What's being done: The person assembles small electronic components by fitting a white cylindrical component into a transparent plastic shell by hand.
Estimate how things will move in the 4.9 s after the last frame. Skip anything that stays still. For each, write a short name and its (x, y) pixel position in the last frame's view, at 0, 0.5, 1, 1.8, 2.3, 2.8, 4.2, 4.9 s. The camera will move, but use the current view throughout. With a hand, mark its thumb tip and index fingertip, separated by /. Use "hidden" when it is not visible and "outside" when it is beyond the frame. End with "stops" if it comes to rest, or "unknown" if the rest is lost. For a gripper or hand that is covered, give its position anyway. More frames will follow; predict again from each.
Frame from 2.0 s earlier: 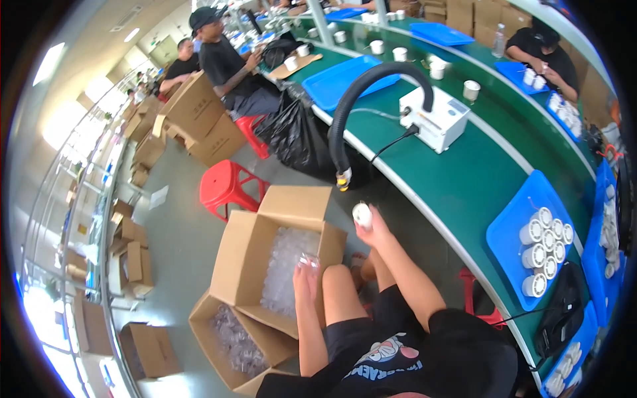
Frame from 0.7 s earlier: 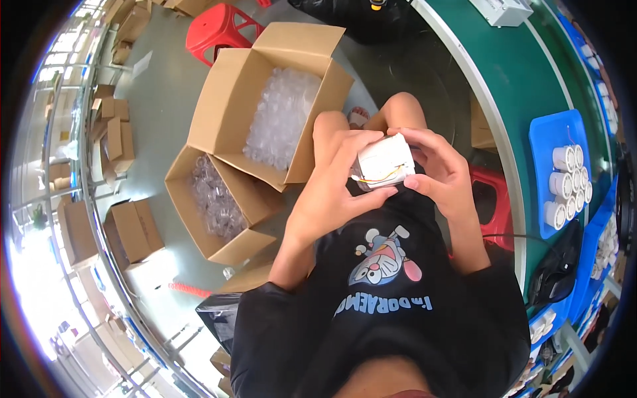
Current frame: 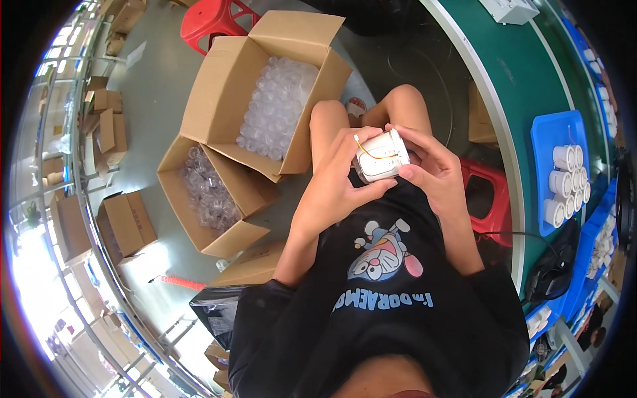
white cylindrical component with wires: (382, 156) (378, 149) (373, 113) (556, 69) (555, 30) hidden hidden outside
transparent plastic shell: (376, 158) (373, 152) (373, 117) (554, 68) (553, 30) hidden hidden outside
white cylindrical component with wires: (559, 182) (559, 182) (559, 182) (559, 182) (558, 179) (557, 176) (394, 14) (447, 125)
left hand: (392, 183)/(380, 132) (395, 174)/(373, 129) (346, 103)/(387, 107) (392, 129)/(374, 90) (298, 196)/(288, 191) (308, 153)/(307, 154) (306, 79)/(298, 91) (406, 36)/(387, 18)
right hand: (402, 170)/(400, 128) (400, 154)/(392, 126) (455, 80)/(396, 81) (550, 80)/(560, 75) (555, 38)/(565, 35) (558, 186)/(567, 177) (409, 9)/(390, 6) (465, 118)/(445, 115)

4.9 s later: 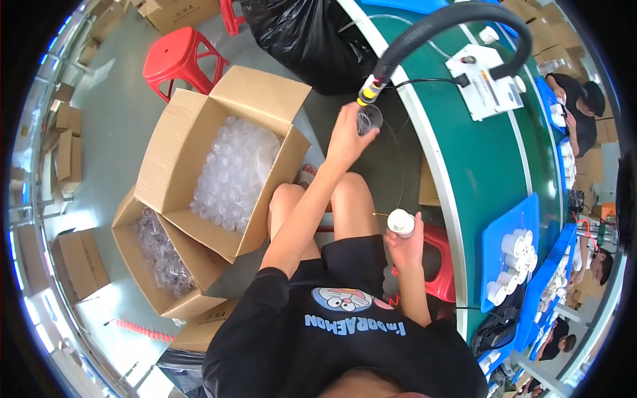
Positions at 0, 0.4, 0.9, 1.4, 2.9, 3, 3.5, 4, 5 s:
white cylindrical component with wires: (400, 223) (355, 163) (341, 222) (356, 259) (367, 266) (364, 265) (350, 267) (352, 278) (359, 251)
transparent plastic shell: (368, 119) (300, 197) (282, 251) (323, 250) (333, 265) (334, 265) (341, 267) (346, 278) (354, 252)
left hand: (373, 128)/(356, 105) (310, 197)/(307, 183) (298, 260)/(286, 232) (327, 266)/(331, 230) (346, 282)/(343, 242) (347, 282)/(345, 243) (348, 283)/(347, 246) (351, 294)/(349, 259) (369, 259)/(352, 239)
right hand: (418, 213)/(399, 211) (375, 151)/(360, 151) (349, 226)/(343, 207) (363, 272)/(353, 257) (382, 277)/(383, 240) (381, 277)/(381, 239) (365, 285)/(371, 245) (368, 296)/(374, 257) (347, 273)/(364, 228)

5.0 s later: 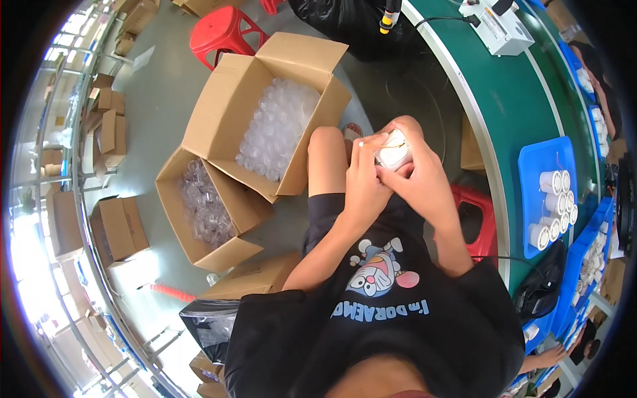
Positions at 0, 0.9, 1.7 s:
white cylindrical component with wires: (393, 150) (451, 154) (541, 47)
transparent plastic shell: (389, 153) (448, 156) (539, 48)
left hand: (404, 165)/(385, 137) (443, 181)/(458, 135) (273, 224)/(269, 222)
right hand: (382, 173)/(397, 131) (466, 169)/(468, 142) (540, 49)/(550, 50)

